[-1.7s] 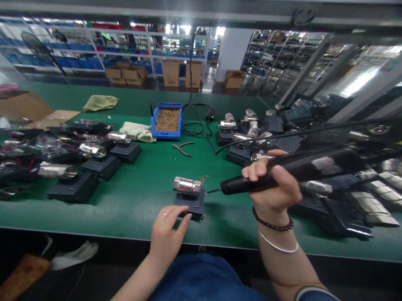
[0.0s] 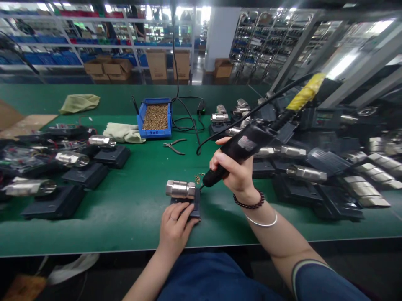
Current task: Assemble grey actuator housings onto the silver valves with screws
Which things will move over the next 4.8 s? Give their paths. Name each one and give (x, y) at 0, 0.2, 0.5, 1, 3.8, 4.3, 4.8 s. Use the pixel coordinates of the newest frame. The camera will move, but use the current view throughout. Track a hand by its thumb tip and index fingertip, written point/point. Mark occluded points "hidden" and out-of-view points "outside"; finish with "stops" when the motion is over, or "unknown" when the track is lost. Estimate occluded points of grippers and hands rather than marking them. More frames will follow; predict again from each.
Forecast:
black electric screwdriver: (245, 146) (241, 143) (254, 143) (321, 171) hidden outside (252, 176)
grey actuator with silver valve: (184, 199) (184, 200) (184, 199) (182, 196) hidden (237, 106) (237, 106)
left hand: (193, 216)/(193, 206) (193, 215)/(193, 206) (194, 215)/(193, 206) (203, 208)/(205, 207) unknown
right hand: (214, 156)/(217, 145) (214, 155)/(217, 144) (227, 153)/(228, 141) (302, 180)/(282, 153) unknown

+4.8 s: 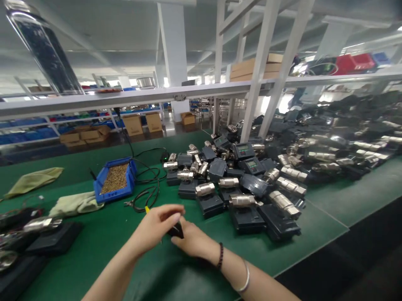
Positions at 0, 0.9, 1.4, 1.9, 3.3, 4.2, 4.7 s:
black electric screwdriver: (175, 228) hidden hidden (169, 249) stops
grey actuator with silver valve: (209, 201) (209, 201) (209, 201) (209, 201) (209, 201) (196, 183) (198, 177)
grey actuator with silver valve: (245, 212) (245, 212) (245, 212) (245, 212) (226, 197) (220, 187) (220, 177)
grey actuator with silver valve: (187, 184) (183, 171) (180, 161) hidden hidden hidden hidden
grey actuator with silver valve: (202, 172) (192, 175) (188, 162) hidden hidden hidden hidden
left hand: (180, 216)/(181, 211) (184, 185)/(176, 166) (180, 167)/(178, 162) unknown
right hand: (176, 239)/(177, 221) (193, 187)/(198, 172) (187, 169)/(192, 165) (187, 181)/(186, 172) (223, 212)/(231, 197) (222, 203)/(225, 186) (221, 184)/(222, 174)

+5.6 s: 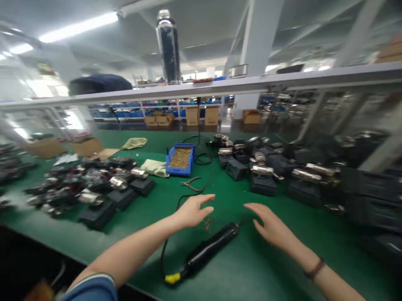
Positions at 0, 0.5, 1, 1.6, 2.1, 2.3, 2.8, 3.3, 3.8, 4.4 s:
black electric screwdriver: (209, 249) (203, 239) (226, 197) (218, 205) (238, 251) (238, 260) (205, 240) (194, 231) (227, 201) (225, 204)
grey actuator with silver valve: (96, 211) (96, 211) (127, 227) (184, 255) (178, 249) (178, 249) (180, 254) (184, 254) (184, 257) (201, 269)
left hand: (215, 209)/(217, 194) (78, 219)/(71, 213) unknown
right hand: (257, 211)/(251, 196) (223, 237)/(205, 224) (227, 200)/(233, 175) (212, 203)/(220, 194) (256, 243)/(267, 221) (260, 256)/(270, 230) (213, 244)/(222, 223) (185, 249)/(192, 235) (224, 200)/(230, 190) (227, 200)/(236, 185)

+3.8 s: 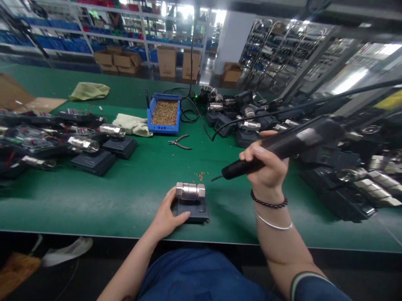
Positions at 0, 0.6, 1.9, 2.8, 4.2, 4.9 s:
black electric screwdriver: (286, 146) (304, 146) (212, 146) (216, 143) (295, 163) (241, 173)
grey actuator with silver valve: (191, 202) (211, 208) (214, 207) (213, 204) (210, 211) (214, 210)
left hand: (188, 212)/(183, 189) (187, 197)/(188, 186) (212, 225)/(193, 190) (206, 216)/(191, 185) (196, 205)/(199, 203) (207, 231)/(208, 188)
right hand: (249, 150)/(254, 140) (262, 148)/(274, 131) (196, 155)/(200, 141) (204, 154)/(204, 138) (270, 164)/(272, 138) (207, 196)/(206, 171)

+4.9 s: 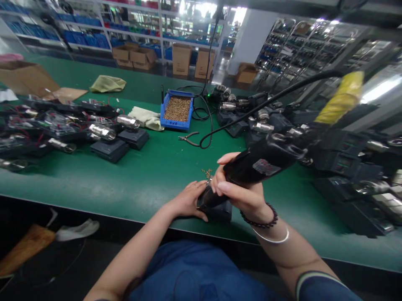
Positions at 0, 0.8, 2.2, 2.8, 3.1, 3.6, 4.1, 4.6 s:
black electric screwdriver: (258, 165) (304, 166) (244, 160) (239, 140) (271, 139) (365, 149) outside (305, 156)
left hand: (210, 225)/(214, 184) (202, 207)/(205, 207) (213, 224)/(213, 186) (210, 229)/(206, 190) (204, 225)/(204, 188) (217, 174)/(221, 171) (218, 178)/(219, 178) (213, 208)/(194, 172)
right hand: (219, 185)/(220, 162) (267, 181)/(271, 155) (221, 182)/(213, 153) (222, 141)/(229, 136) (250, 137)/(258, 128) (340, 145)/(348, 129) (369, 161)/(387, 136) (274, 163)/(274, 149)

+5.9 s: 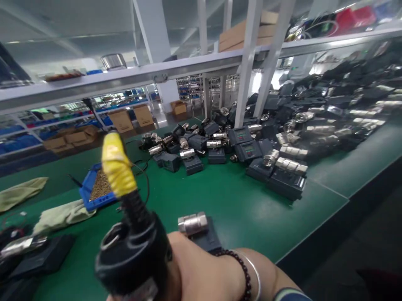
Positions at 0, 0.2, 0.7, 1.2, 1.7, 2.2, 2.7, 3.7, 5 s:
black electric screwdriver: (135, 255) (149, 244) (173, 216) (184, 201) (171, 208) (192, 210) (174, 262) (141, 271) (129, 248)
grey actuator with silver valve: (216, 198) (220, 191) (188, 167) hidden hidden hidden hidden hidden hidden
grey actuator with silver valve: outside outside outside (44, 300) (93, 289) (140, 285) (121, 295) (142, 282) (148, 284)

